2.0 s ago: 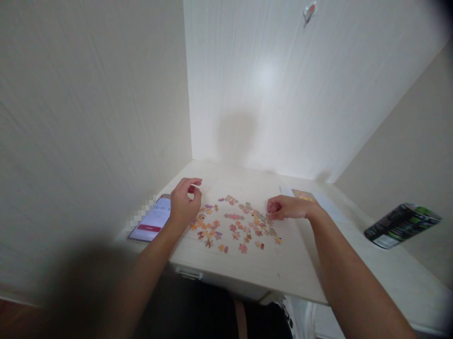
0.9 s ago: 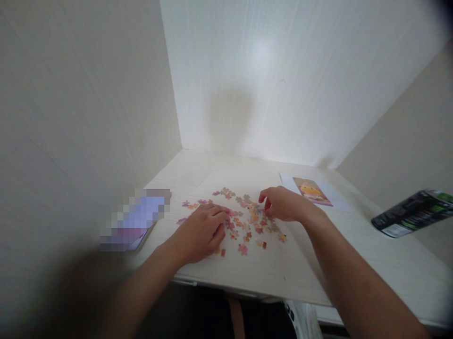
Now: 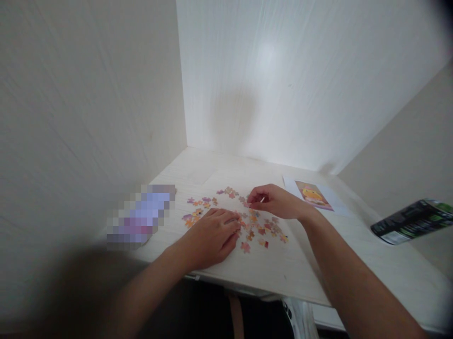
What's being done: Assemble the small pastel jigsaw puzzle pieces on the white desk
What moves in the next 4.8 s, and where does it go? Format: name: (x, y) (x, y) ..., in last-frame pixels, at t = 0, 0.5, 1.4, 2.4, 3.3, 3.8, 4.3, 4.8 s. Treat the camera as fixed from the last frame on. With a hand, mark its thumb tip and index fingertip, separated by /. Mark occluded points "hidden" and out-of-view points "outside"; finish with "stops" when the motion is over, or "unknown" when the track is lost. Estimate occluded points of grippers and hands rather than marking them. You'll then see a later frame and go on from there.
small pink jigsaw piece: (249, 204) (236, 209) (235, 211) (233, 211) (240, 204) (267, 187) (266, 189) (254, 189)
left hand: (237, 236)/(243, 232) (237, 234)/(242, 229) (245, 245)/(247, 236) (265, 286)/(258, 275) (265, 285)/(259, 274) (264, 286)/(260, 275) (265, 285)/(261, 275) (264, 284)/(262, 272)
right hand: (253, 207)/(250, 208) (240, 208)/(234, 209) (238, 209)/(232, 213) (234, 213)/(231, 209) (235, 207)/(231, 203) (256, 183)/(254, 183) (256, 188)/(252, 185) (252, 192)/(252, 191)

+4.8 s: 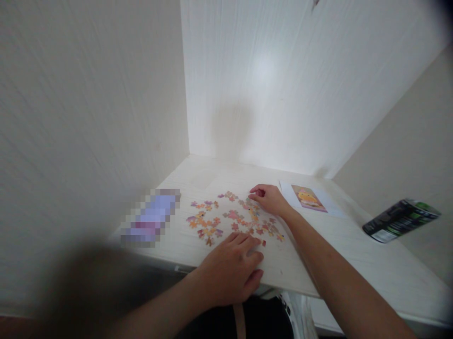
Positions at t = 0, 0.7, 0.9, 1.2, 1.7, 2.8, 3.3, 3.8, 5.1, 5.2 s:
small pink jigsaw piece: (253, 193) hidden hidden hidden hidden hidden hidden hidden (263, 197) (263, 197)
yellow jigsaw piece with a black dot: (201, 214) (201, 214) (201, 214) (201, 214) hidden (200, 215) (200, 213) (192, 209) stops
left hand: (261, 276)/(260, 266) (264, 282)/(268, 267) (251, 252)/(256, 247) (239, 249)/(248, 248) (222, 228)/(232, 226) (196, 214)/(199, 209) (201, 216)/(202, 218) (192, 209)/(192, 210) (233, 229)/(232, 225) (241, 238)/(240, 227)
right hand: (250, 195)/(250, 194) (250, 210)/(253, 207) (253, 209)/(257, 207) (257, 210)/(260, 209) (259, 212)/(263, 210) (259, 211)/(258, 207) (256, 202)/(257, 201) (259, 196)/(258, 197) (259, 202)/(256, 202) (260, 202)/(256, 203)

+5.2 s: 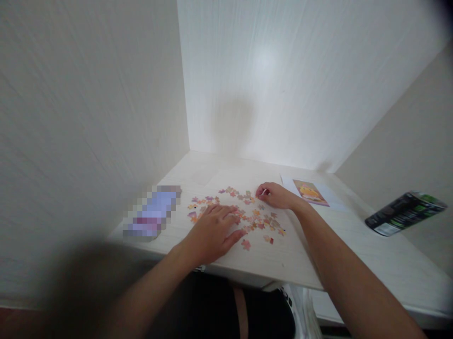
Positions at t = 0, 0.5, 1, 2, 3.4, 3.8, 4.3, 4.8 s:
left hand: (242, 232)/(242, 221) (245, 238)/(243, 227) (243, 238)/(243, 231) (248, 245)/(245, 230) (240, 242)/(237, 244) (219, 219)/(223, 221) (212, 202)/(214, 200) (217, 206)/(218, 204)
right hand: (262, 197)/(257, 198) (260, 199)/(256, 194) (257, 203)/(253, 198) (239, 209)/(237, 206) (242, 208)/(243, 200) (248, 201)/(247, 199) stops

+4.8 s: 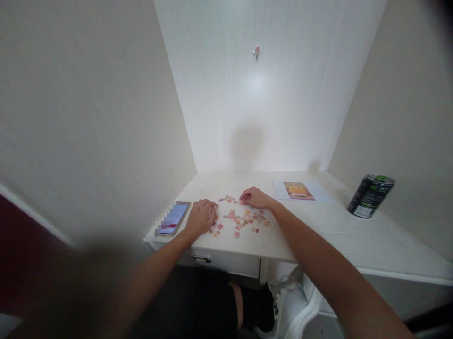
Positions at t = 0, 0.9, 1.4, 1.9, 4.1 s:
right hand: (243, 203)/(240, 202) (243, 203)/(240, 202) (241, 202)/(242, 202) (238, 202)/(241, 203) (267, 224)/(269, 217)

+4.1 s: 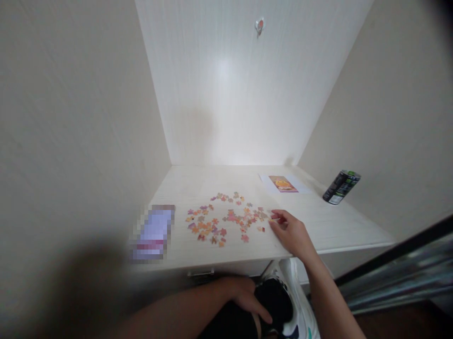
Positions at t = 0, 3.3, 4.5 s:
left hand: (273, 334)/(261, 312) (278, 319)/(276, 288) (278, 318)/(276, 282)
right hand: (273, 222)/(272, 213) (246, 228)/(248, 218) (240, 192)/(239, 193)

